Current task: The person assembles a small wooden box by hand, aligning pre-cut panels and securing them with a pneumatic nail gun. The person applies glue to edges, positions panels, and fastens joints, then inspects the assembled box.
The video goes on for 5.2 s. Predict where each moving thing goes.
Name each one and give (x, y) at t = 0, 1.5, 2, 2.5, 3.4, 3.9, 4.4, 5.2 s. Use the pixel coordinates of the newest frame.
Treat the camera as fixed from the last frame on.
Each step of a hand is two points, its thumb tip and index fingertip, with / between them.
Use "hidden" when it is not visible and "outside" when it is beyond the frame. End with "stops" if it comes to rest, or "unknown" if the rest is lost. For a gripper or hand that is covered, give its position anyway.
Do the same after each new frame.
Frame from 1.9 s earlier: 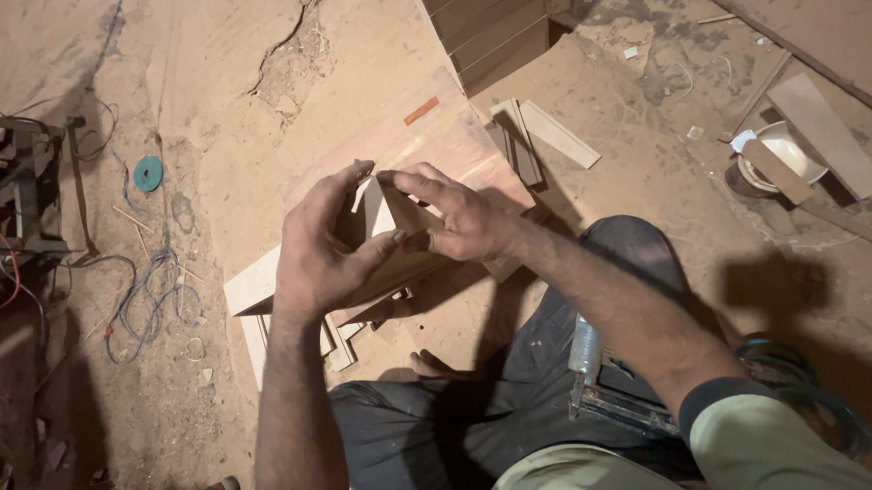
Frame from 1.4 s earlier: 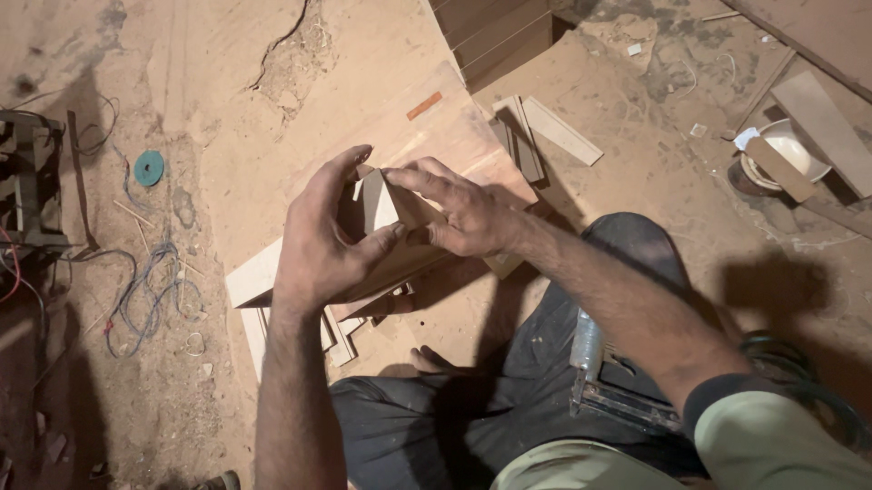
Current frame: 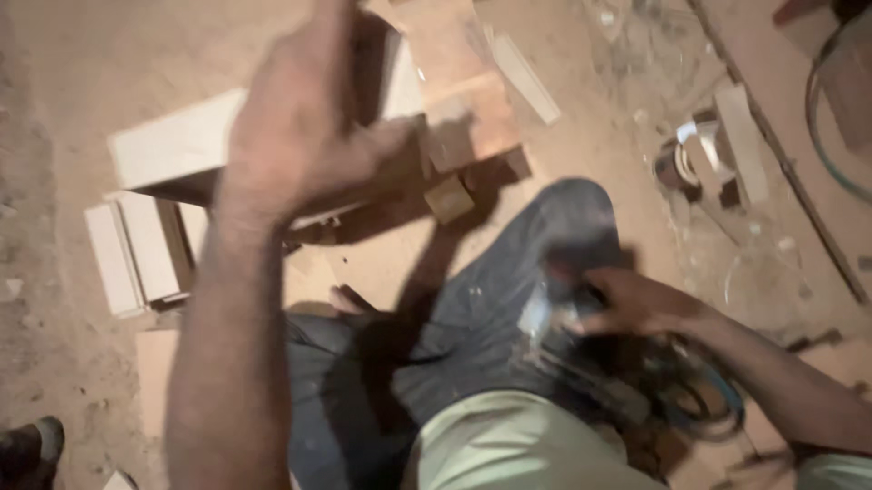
shallow wooden box: (272, 150) (292, 145) (295, 141) (288, 145) (287, 140) (313, 112) (314, 126) (305, 131)
pneumatic nail gun with coiled hose: (572, 333) outside outside (560, 1) outside outside outside outside
left hand: (392, 118)/outside (413, 109)/outside (411, 112)/outside (401, 123)/(399, 3) (400, 75)/outside (225, 129)/(173, 83) (253, 120)/(207, 86) (237, 114)/(202, 87)
right hand: (583, 330)/(572, 286) outside outside outside outside outside outside outside

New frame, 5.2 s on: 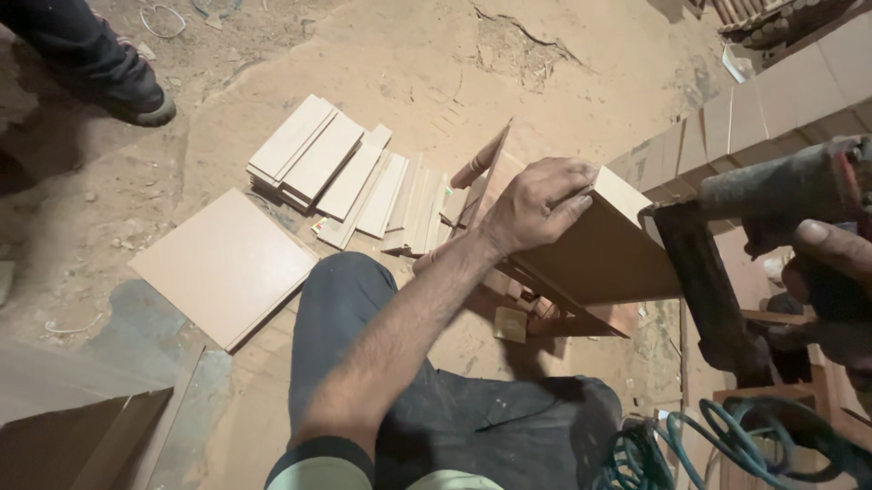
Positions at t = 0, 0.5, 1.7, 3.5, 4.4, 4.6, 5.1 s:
shallow wooden box: (610, 245) (606, 250) (596, 247) (601, 264) (477, 332) (460, 337) (480, 355)
pneumatic nail gun with coiled hose: (756, 245) (764, 254) (724, 189) (624, 454) hidden hidden (607, 484)
left hand: (588, 202)/(593, 179) (599, 204)/(602, 172) (603, 201)/(586, 169) (560, 232)/(544, 200) (380, 360)/(380, 332) (363, 346)/(362, 327) (409, 366)/(388, 324)
right hand: (785, 237)/(774, 223) (786, 244)/(780, 225) (746, 170)/(722, 171) (621, 451)/(633, 444) (521, 376)/(511, 357) (482, 388)/(465, 376) (495, 414)/(479, 389)

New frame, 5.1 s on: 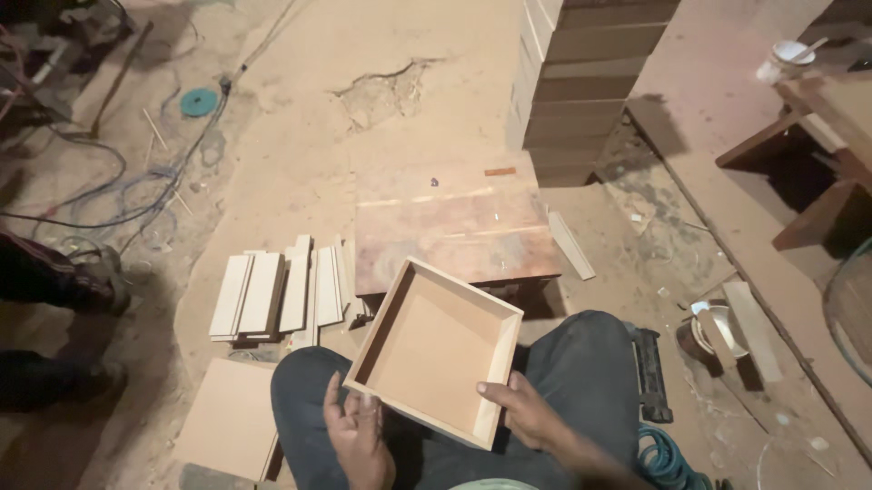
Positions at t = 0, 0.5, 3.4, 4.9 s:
shallow wooden box: (436, 350) (452, 411) hidden hidden
left hand: (368, 399)/(342, 378) (356, 407)/(343, 352) (456, 223)/(441, 207) (235, 342)/(220, 338)
right hand: (482, 387)/(467, 376) (514, 399)/(494, 383) outside (492, 351)/(501, 350)

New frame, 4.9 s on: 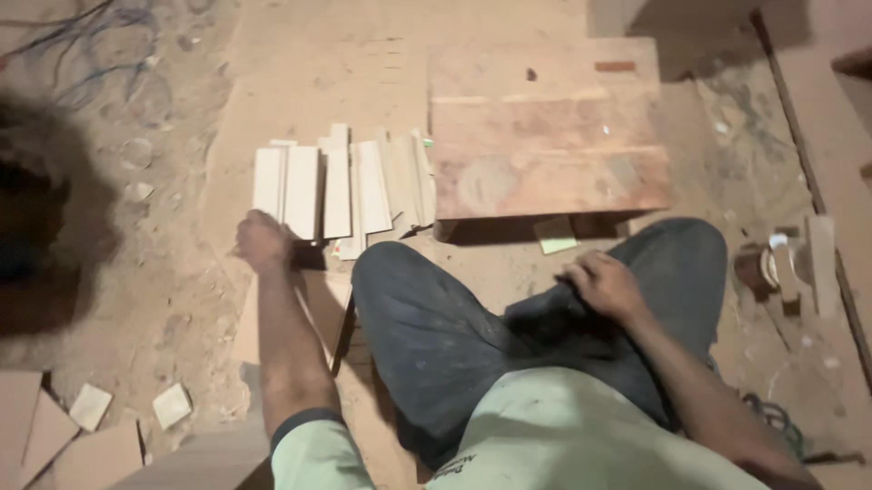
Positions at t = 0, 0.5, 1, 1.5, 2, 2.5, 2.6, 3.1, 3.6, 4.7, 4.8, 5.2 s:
wide pale grooved wood panel: (270, 186) (351, 287) (445, 341) (526, 330) (461, 216) (489, 221) (490, 222) (495, 231) (512, 267) (472, 295) stops
narrow brown grooved wood strip: hidden hidden hidden (648, 269) (597, 238) (587, 239) (586, 240) (567, 245) (587, 297) (488, 312) stops
left hand: (281, 225)/(264, 218) (316, 345)/(305, 318) (392, 389)/(392, 339) (472, 340)/(470, 281) (446, 270)/(414, 251) (491, 264)/(473, 241) (482, 259)/(468, 238) (462, 230)/(471, 229) (482, 269)/(500, 251) (454, 298)/(476, 278) stops
right hand: (569, 269)/(575, 268) (475, 201)/(475, 192) (482, 223)/(487, 219) (700, 314)/(696, 287) (630, 274)/(615, 268) (595, 290)/(614, 269) (594, 287)/(616, 264) (585, 294)/(605, 273) (642, 274)/(653, 233) (495, 334)/(497, 310) stops

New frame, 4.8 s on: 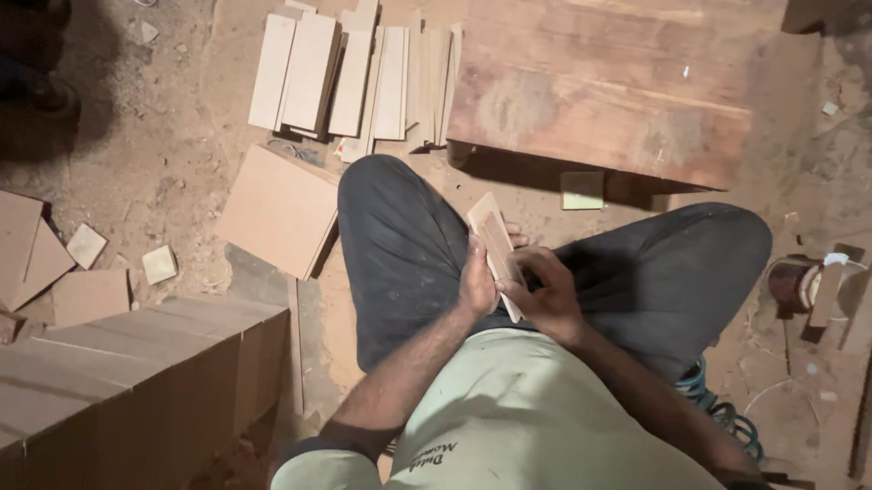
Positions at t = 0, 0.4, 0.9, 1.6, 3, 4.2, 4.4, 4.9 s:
wide pale grooved wood panel: (489, 242) (488, 243) (492, 245) (492, 243) (489, 253) (491, 254) (495, 253) (576, 238)
narrow brown grooved wood strip: (503, 261) (501, 260) (504, 257) (504, 255) (490, 262) (493, 262) (496, 261) (579, 242)
flat wooden glue spreader: (827, 290) (827, 290) (827, 290) (827, 290) (837, 297) (814, 321) (809, 328) (686, 269)
left hand: (467, 239)/(500, 221) (469, 240)/(504, 225) (480, 244)/(504, 224) (479, 242)/(506, 226) (490, 231)/(500, 223) (493, 230)/(510, 228) (497, 232)/(513, 228) (579, 266)/(594, 211)
right hand: (502, 288)/(511, 261) (504, 292)/(508, 258) (504, 295)/(508, 255) (504, 293)/(507, 254) outside (855, 333)/(844, 325) (861, 351)/(847, 337) (746, 300)/(724, 288)

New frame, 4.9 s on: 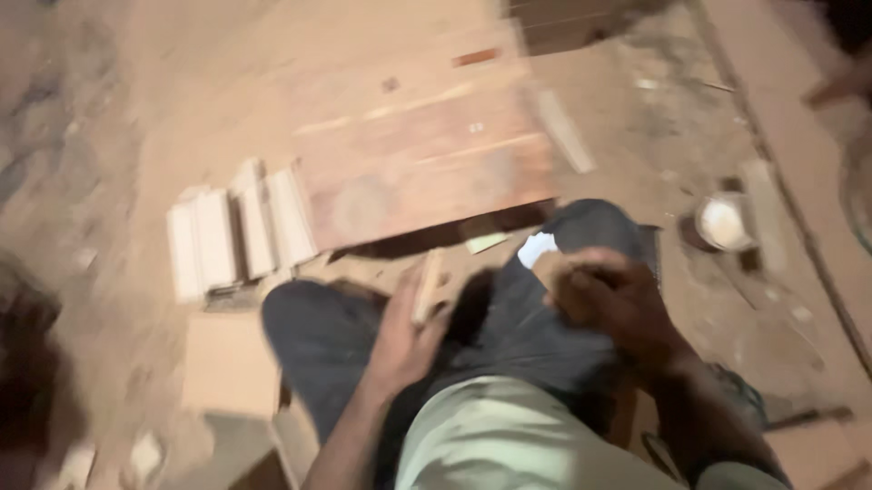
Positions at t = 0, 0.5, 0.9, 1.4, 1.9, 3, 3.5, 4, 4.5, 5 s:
wide pale grooved wood panel: (428, 286) (411, 305) (419, 312) (417, 307) (423, 308) (362, 260) (368, 258) (370, 260) (377, 262) (381, 275)
narrow brown grooved wood strip: (432, 289) (418, 314) (427, 321) (424, 317) (428, 320) (358, 273) (364, 271) (366, 273) (371, 275) (375, 288)
flat wooden glue spreader: (550, 265) (361, 330) (378, 284) (392, 316) (403, 311) (387, 334) (402, 300) (395, 360) (406, 308) (501, 231)
left hand: (445, 307)/(429, 259) (427, 327)/(403, 275) (429, 335)/(409, 279) (426, 332)/(408, 278) (430, 335)/(413, 281) (308, 254)/(333, 233) (312, 255)/(337, 232) (316, 253)/(340, 230) (324, 251)/(348, 231) (326, 255)/(356, 233)
right hand: (574, 275)/(560, 273) (486, 323)/(466, 308) (505, 284)/(486, 267) (503, 325)/(475, 306) (484, 320)/(469, 305) (432, 339)/(418, 322) (440, 324)/(435, 299) (434, 357)/(423, 342) (447, 320)/(437, 301) (516, 245)/(517, 225)

